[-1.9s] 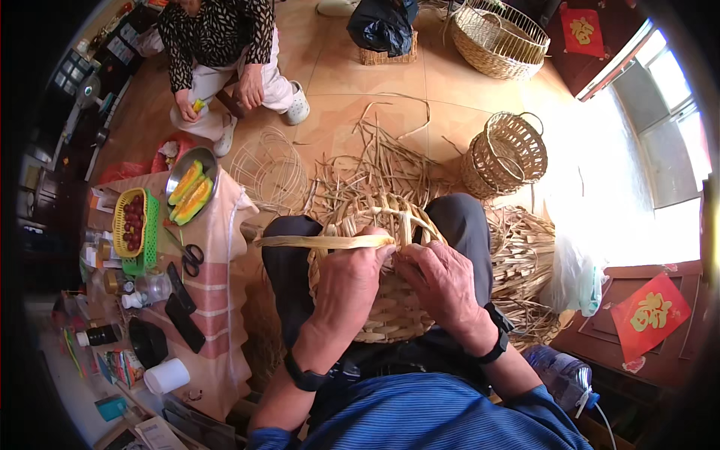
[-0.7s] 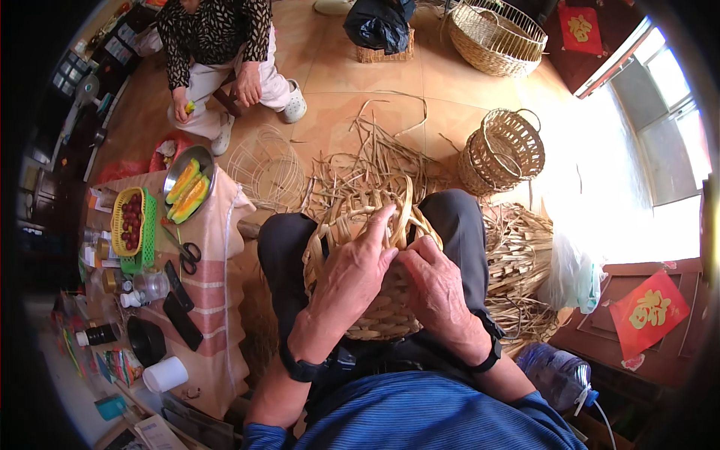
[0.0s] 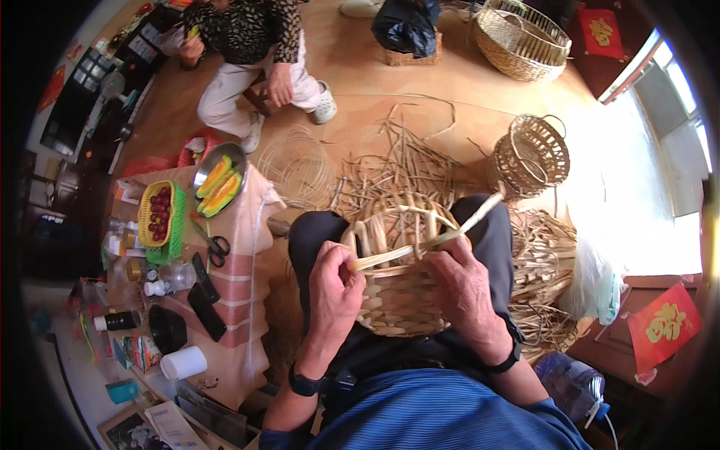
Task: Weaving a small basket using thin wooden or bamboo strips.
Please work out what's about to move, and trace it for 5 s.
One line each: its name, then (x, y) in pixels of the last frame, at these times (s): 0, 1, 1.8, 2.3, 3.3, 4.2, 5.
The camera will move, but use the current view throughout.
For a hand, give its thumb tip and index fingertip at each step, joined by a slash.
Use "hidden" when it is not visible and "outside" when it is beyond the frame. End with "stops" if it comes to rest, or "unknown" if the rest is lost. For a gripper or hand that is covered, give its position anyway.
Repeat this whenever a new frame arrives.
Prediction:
long flat weaving strip: (399, 253) (299, 293) (312, 308) (277, 308) stops
melon slice with green rind: (223, 196) (223, 196) (223, 196) (223, 196) (230, 194) (223, 191) (169, 218)
left hand: (359, 269)/(353, 266) (265, 275)/(286, 296) (301, 289)/(303, 305) (217, 233)/(201, 217) (235, 214)/(219, 198) (225, 208)/(219, 200) (162, 247)/(179, 219)

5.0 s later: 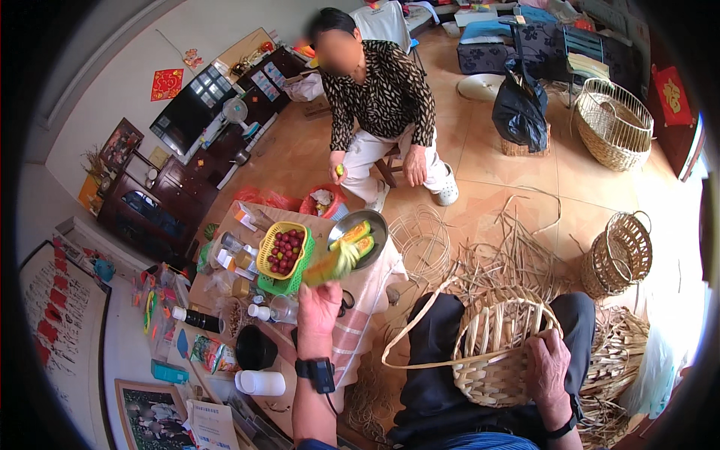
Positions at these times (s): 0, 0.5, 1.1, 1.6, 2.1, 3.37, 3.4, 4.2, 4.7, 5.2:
long flat weaving strip: (385, 362) (394, 362) (416, 360) (390, 358) (389, 360) (387, 364) (387, 365) (386, 355) (429, 321) (468, 249)
melon slice with green rind: (330, 267) (342, 431) (338, 434) (341, 416) (314, 328) (356, 263) stops
left hand: (292, 283)/(313, 264) (306, 434)/(366, 409) (300, 442)/(378, 416) (284, 404)/(330, 371) (280, 357)/(284, 325) (352, 276)/(341, 264) (352, 277)/(341, 264) (434, 405)/(435, 405) (481, 345)/(482, 323) (496, 321)/(491, 310)
right hand: (529, 353)/(529, 344) (527, 349)/(527, 344) (534, 341)/(536, 339) (529, 349)/(532, 342) (532, 350)/(531, 343) (532, 355)/(532, 346) (532, 356)/(532, 347) (532, 356)/(530, 343) (503, 356)/(505, 345) (499, 346)/(504, 342)

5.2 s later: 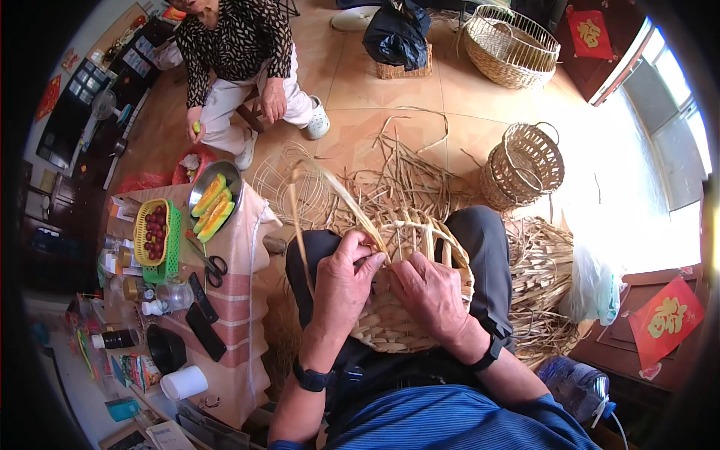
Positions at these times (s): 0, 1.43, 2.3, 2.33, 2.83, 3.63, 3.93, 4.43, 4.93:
long flat weaving strip: (326, 177) (356, 270) (384, 268) (383, 269) (345, 281) (271, 332) (294, 365) (296, 333) (373, 266)
left hand: (381, 254)/(371, 242) (338, 293)/(328, 292) (333, 288)/(339, 296) (331, 288)/(338, 298) (302, 291)/(316, 301) (229, 314)/(243, 339) (250, 339)/(259, 351) (322, 325)/(330, 321) (360, 310)/(359, 301)
right hand: (394, 282)/(399, 277) (455, 253)/(455, 237) (470, 273)/(479, 255) (473, 274)/(482, 255) (461, 302)/(451, 289) (419, 302)/(419, 294) (386, 329)/(385, 310) (371, 360)/(362, 344) (411, 288)/(413, 280)

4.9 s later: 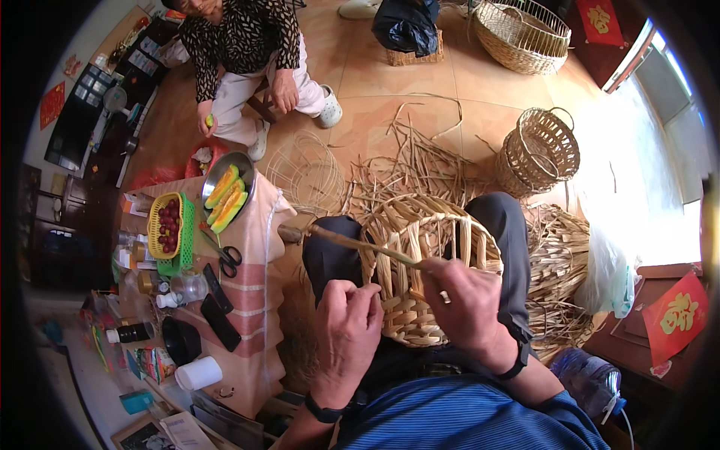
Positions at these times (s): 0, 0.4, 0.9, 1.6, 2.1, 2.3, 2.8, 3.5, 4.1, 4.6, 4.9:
long flat weaving strip: (388, 253) (362, 213) (401, 218) (377, 290) (305, 314) (320, 328) (291, 333) (360, 305) (301, 317) (373, 308) (373, 308)
left hand: (375, 299)/(374, 289) (374, 298)/(372, 280) (375, 293)/(377, 282) (368, 299)/(365, 297) (273, 330)/(274, 338) (271, 332)/(283, 344) (255, 320)/(268, 327) (357, 300)/(356, 312) (361, 316)/(356, 314) stops
right hand: (427, 275)/(429, 268) (405, 298)/(402, 289) (402, 296)/(403, 294) (412, 298)/(405, 291) (425, 298)/(415, 291) (456, 281)/(449, 270) (451, 273)/(447, 261) (436, 278)/(438, 269) (434, 288)/(443, 284) (420, 305)/(425, 294) (418, 293)/(419, 299)

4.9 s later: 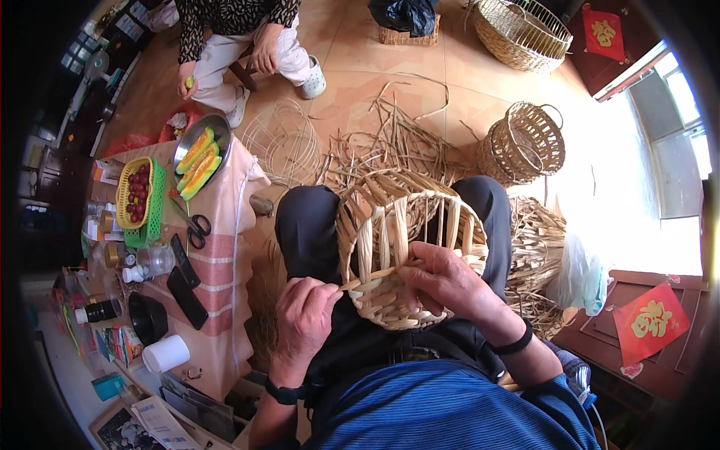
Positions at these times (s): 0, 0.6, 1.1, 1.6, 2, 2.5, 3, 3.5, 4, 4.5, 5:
long flat weaving strip: (349, 286) (351, 289) (353, 289) (361, 278) (358, 272) (362, 275) (365, 282) (285, 293) (352, 278) (304, 311) (339, 284)
left hand: (338, 291)/(331, 292) (341, 292)/(347, 306) (342, 295)/(340, 288) (351, 275)/(357, 268) (346, 260)/(350, 252) (350, 263)/(354, 261) (358, 279)/(360, 274) (358, 269)/(346, 263) (349, 283)/(339, 259) (352, 307)/(340, 267) (356, 289)/(337, 273)
right hand: (399, 272)/(399, 278) (397, 264)/(399, 254) (389, 275)/(382, 269) (383, 281)/(392, 275) (384, 282)/(393, 275) (387, 277)/(393, 274) (377, 283)/(387, 277) (390, 277)/(392, 274) (374, 279)/(380, 271) (368, 282)/(376, 273) (358, 297)/(365, 287)

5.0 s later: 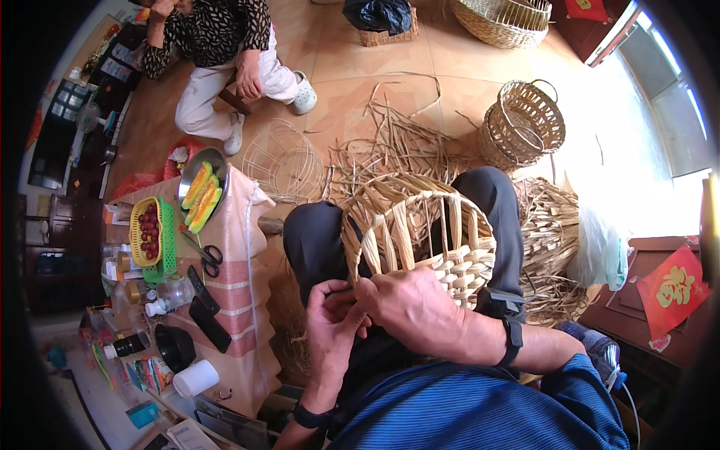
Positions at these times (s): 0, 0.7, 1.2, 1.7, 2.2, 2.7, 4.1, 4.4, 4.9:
long flat weaving strip: (347, 297) (349, 298) (356, 297) (368, 322) (409, 263) (417, 265) (385, 293) (375, 293) (367, 289)
left hand: (365, 299)/(346, 285) (343, 296)/(346, 286) (367, 307)/(350, 293) (367, 303)/(347, 293) (369, 296)/(347, 278) (377, 298)/(372, 276) (412, 309)/(384, 277) (409, 302)/(386, 277) (387, 303)/(376, 289)
right hand: (365, 308)/(372, 297) (362, 315)/(364, 306) (363, 339)/(368, 328) (373, 376)/(384, 364) (448, 236)/(463, 235) (458, 244)/(465, 234) (396, 264)/(392, 250) (397, 272)/(393, 254) (386, 273)/(374, 245)

